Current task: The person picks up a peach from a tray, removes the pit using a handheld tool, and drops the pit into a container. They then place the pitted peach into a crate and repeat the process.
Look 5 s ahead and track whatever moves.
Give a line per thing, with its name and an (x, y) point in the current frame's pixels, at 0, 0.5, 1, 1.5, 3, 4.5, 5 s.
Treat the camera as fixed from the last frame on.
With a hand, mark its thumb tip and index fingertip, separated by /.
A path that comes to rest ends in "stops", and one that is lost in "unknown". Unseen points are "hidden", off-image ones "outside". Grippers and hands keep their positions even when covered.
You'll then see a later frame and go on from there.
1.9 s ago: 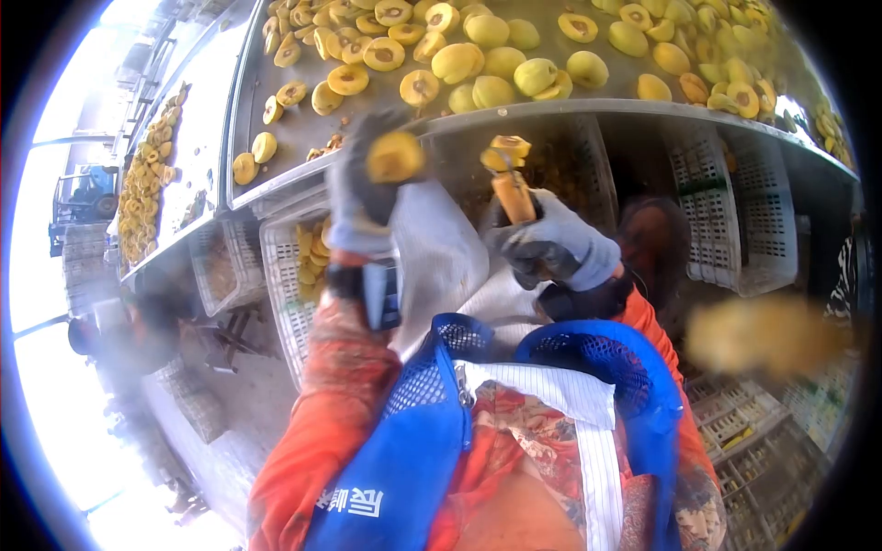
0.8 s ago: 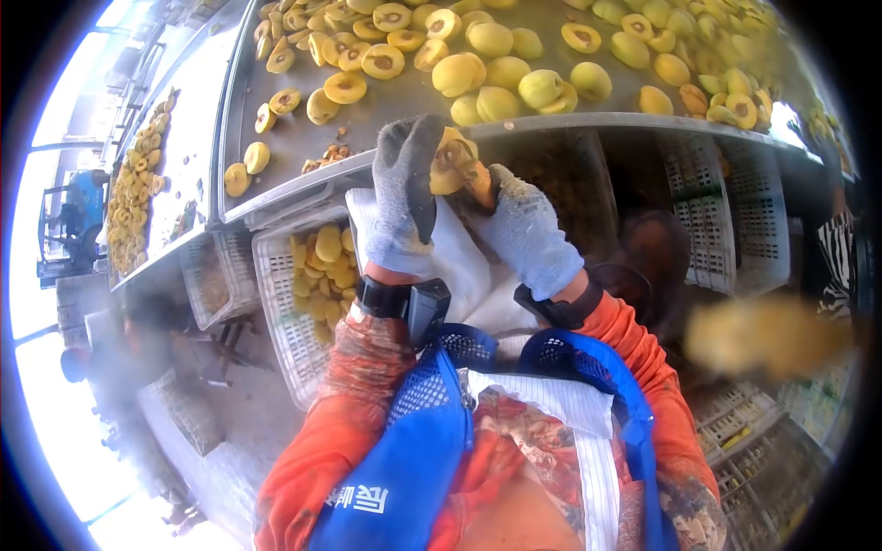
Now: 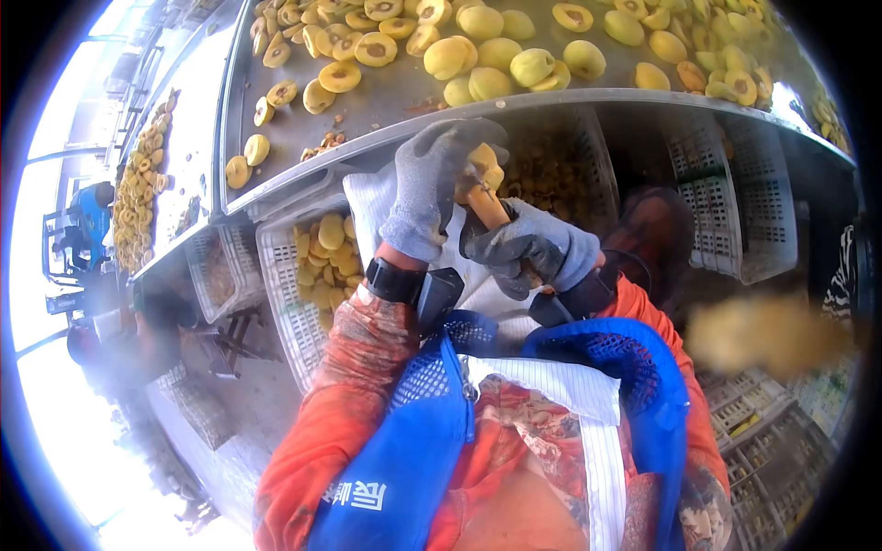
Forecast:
wooden-handled pitting tool: (487, 205) (534, 213) (533, 214) (485, 159) (525, 188) (502, 175) (504, 186)
yellow peach half: (444, 58) (444, 58) (429, 53) (449, 130) hidden hidden hidden
yellow peach half: (466, 54) (466, 54) (466, 54) (466, 54) (466, 54) (483, 150) (500, 148)
left hand: (473, 138)/(487, 132) (308, 165)/(294, 148) (420, 39)/(426, 35) (445, 140)/(433, 94) (368, 87)/(353, 79) (467, 123)/(465, 95) (496, 125)/(482, 91)
right hand: (480, 249)/(476, 250) (532, 234)/(538, 223) (531, 228)/(544, 217) (469, 182)/(489, 163) (529, 208)/(539, 196) (483, 201)/(499, 178) (478, 220)/(476, 211)

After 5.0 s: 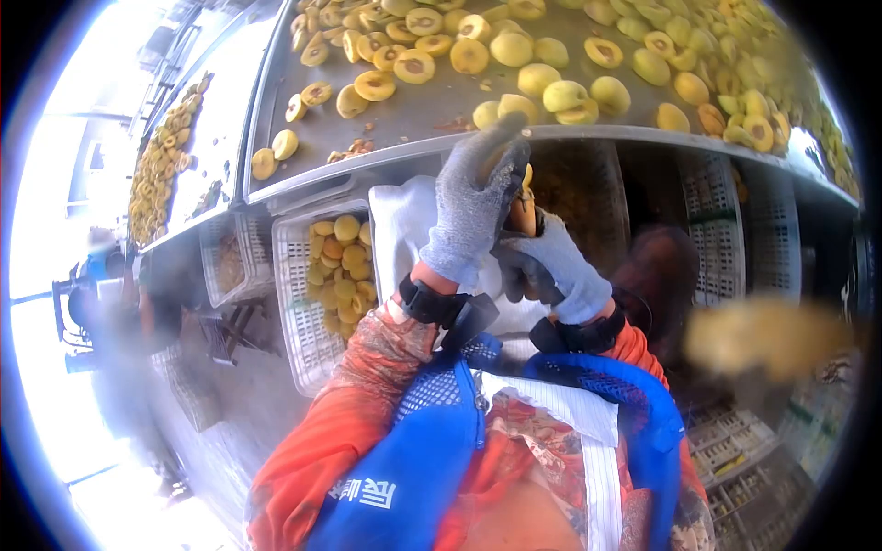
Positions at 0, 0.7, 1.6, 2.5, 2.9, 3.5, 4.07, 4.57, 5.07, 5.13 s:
wooden-handled pitting tool: (522, 212) (529, 230) (535, 225) (509, 211) (519, 216) (529, 248) (556, 235) (552, 228) (548, 210) (542, 197)
yellow peach half: (524, 176) (490, 175) hidden hidden hidden hidden hidden hidden hidden hidden
yellow peach half: (413, 65) (413, 65) (377, 87) (507, 169) (523, 170) (534, 216) (349, 199) hidden hidden hidden
yellow peach half: (488, 116) (488, 116) (488, 116) (488, 116) (488, 116) (488, 116) (488, 116) (485, 91) (482, 77) (479, 91)
left hand: (522, 154)/(512, 121) (469, 148)/(476, 129) (375, 78)/(381, 77) (494, 141)/(497, 123) (518, 146)/(518, 131) (540, 187)/(547, 178) (335, 167)/(342, 154) (479, 93)/(494, 70) (469, 68)/(487, 60) (470, 82)/(487, 70)
right hand: (495, 242)/(493, 233) (529, 281)/(516, 277) (531, 245)/(547, 231) (487, 230)/(495, 219) (491, 244)/(490, 242) (525, 305)/(522, 292) (543, 272)/(543, 270) (546, 246)/(560, 234) (538, 229)/(552, 213) (529, 216)/(543, 200)

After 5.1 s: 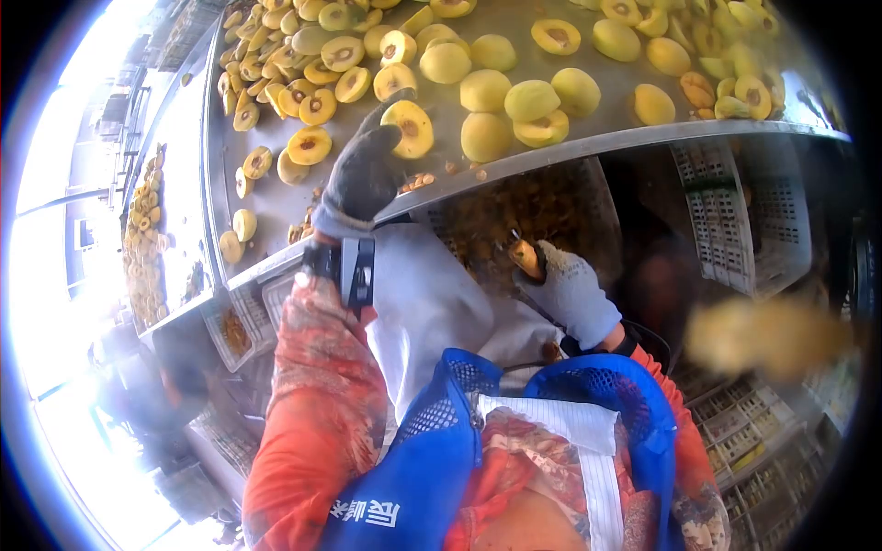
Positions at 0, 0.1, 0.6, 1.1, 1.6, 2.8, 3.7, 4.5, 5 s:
wooden-handled pitting tool: (524, 256) (512, 249) (473, 268) (510, 324) (539, 259) (479, 270) (522, 263) (450, 260) (467, 301)
yellow peach half: (408, 129) (407, 156) (456, 247) (395, 270) hidden hidden hidden hidden hidden
yellow peach half: (485, 136) (485, 136) (485, 136) (485, 136) (492, 129) (468, 233) hidden hidden hidden
yellow peach half: (309, 146) (309, 146) (309, 146) (309, 146) (309, 146) (309, 146) (309, 146) (394, 247) (454, 263)
left hand: (388, 126)/(412, 100) (390, 152)/(411, 120) (428, 218)/(449, 190) (387, 256)/(385, 225) (484, 145)/(498, 113) (443, 211)/(456, 187) (275, 175)/(249, 167) (396, 244)/(362, 200) (438, 244)/(429, 213)
right hand: (515, 283)/(529, 256) (501, 277)/(515, 249) (448, 301)/(459, 272) (498, 375)/(494, 362) (535, 279)/(549, 265) (465, 297)/(471, 284) (524, 289)/(535, 260) (443, 290)/(461, 259) (448, 347)/(448, 330)

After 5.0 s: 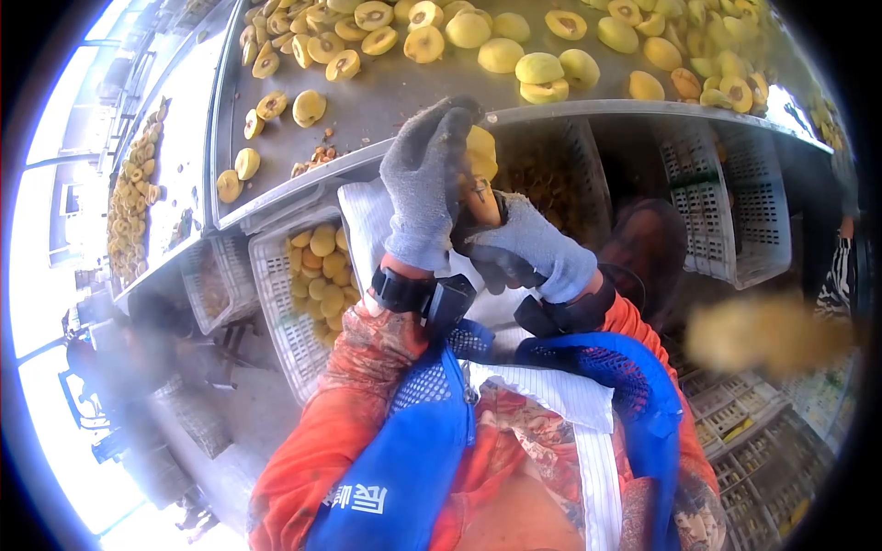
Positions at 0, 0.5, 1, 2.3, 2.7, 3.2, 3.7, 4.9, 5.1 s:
wooden-handled pitting tool: (481, 201) (530, 202) (517, 204) (493, 203) (491, 211) (505, 224) (512, 221) (505, 242) (504, 255)
yellow peach half: (477, 153) (348, 211) hidden hidden hidden hidden hidden hidden hidden
yellow peach half: (309, 107) (309, 107) (316, 100) (470, 171) (470, 169) (475, 165) hidden (488, 205) (506, 232)
left hand: (469, 124)/(461, 107) (348, 192)/(330, 170) (324, 100)/(307, 79) (466, 173)/(460, 116) (478, 199)/(466, 114) (498, 171)/(479, 133) (483, 183)/(464, 145) (497, 213)/(505, 183) (499, 225)/(511, 201)
right hand: (460, 242)/(458, 234) (520, 240)/(513, 229) (509, 225)/(518, 202) (471, 225)/(484, 203) (464, 234)/(471, 211) (469, 255)/(470, 246) (494, 261)/(489, 251) (496, 297)/(500, 289) (489, 304)/(495, 297)

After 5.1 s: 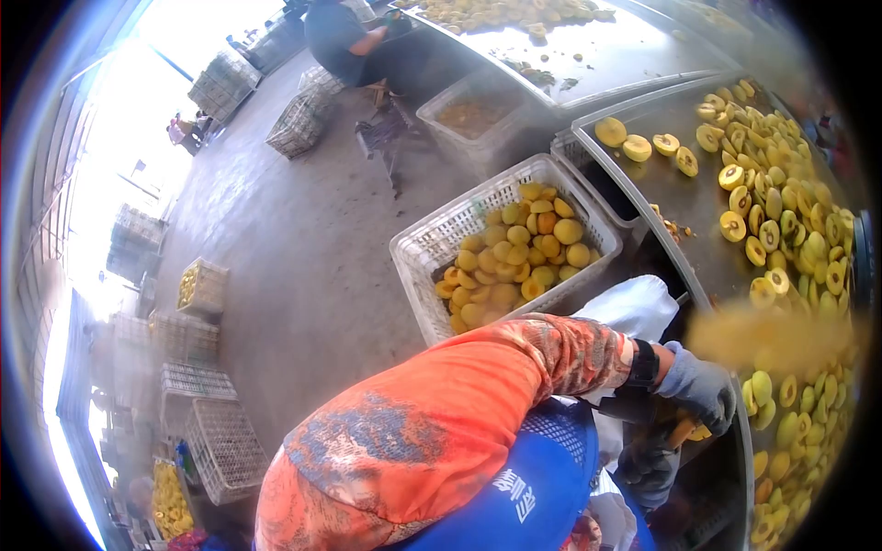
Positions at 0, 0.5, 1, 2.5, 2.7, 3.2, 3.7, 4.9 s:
wooden-handled pitting tool: (681, 433) (693, 431) (698, 433) (707, 392) (695, 392) (724, 419) (695, 405) (710, 424)
yellow peach half: (700, 430) (713, 420) (703, 320) hidden hidden hidden hidden hidden
yellow peach half: (767, 300) (767, 300) (767, 300) (738, 371) (730, 380) (724, 383) (733, 399) (741, 415)
left hand: (712, 427)/(719, 425) (733, 397)/(736, 400) (704, 340)/(719, 305) (744, 364)/(764, 356) (736, 368)/(754, 362) (733, 369)/(751, 366) (747, 378)/(753, 381) (750, 411)/(763, 396)
right hand: (641, 436)/(644, 436) (672, 443)/(666, 445) (675, 449)/(674, 436) (690, 386)/(703, 388) (684, 389)/(690, 388) (702, 415)/(710, 410) (686, 395)/(693, 395) (694, 418)/(695, 410)

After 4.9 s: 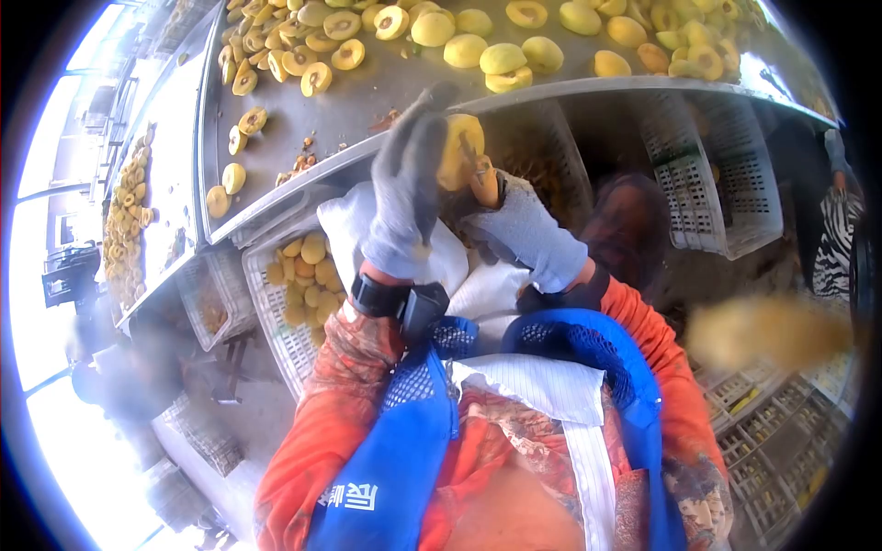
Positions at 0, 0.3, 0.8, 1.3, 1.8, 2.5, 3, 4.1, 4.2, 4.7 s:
wooden-handled pitting tool: (482, 182) (481, 191) (476, 227) (511, 220) (544, 17) outside outside (445, 142) (420, 162) (423, 200)
yellow peach half: (459, 150) (437, 135) (483, 199) (286, 237) hidden hidden hidden hidden hidden hidden
bunch of peach halves: hidden hidden hidden outside outside outside (388, 60) (402, 70) stops
yellow peach half: hidden hidden hidden hidden hidden hidden hidden (324, 113) (356, 142) (389, 171)
left hand: (456, 134)/(449, 100) (473, 133)/(476, 114) (488, 154)/(517, 147) (285, 212)/(287, 195) (247, 112)/(235, 103) (303, 4)/(299, 4) (339, 52)/(340, 39) (292, 97)/(333, 79) (329, 125)/(350, 104) (366, 152)/(364, 130)
right hand: (458, 216)/(456, 204) (459, 241)/(462, 241) (489, 277)/(474, 272) (517, 234)/(519, 214) (535, 33)/(540, 29) outside (386, 15)/(394, 11) (443, 171)/(454, 130) (420, 189)/(434, 159) (411, 226)/(424, 208)

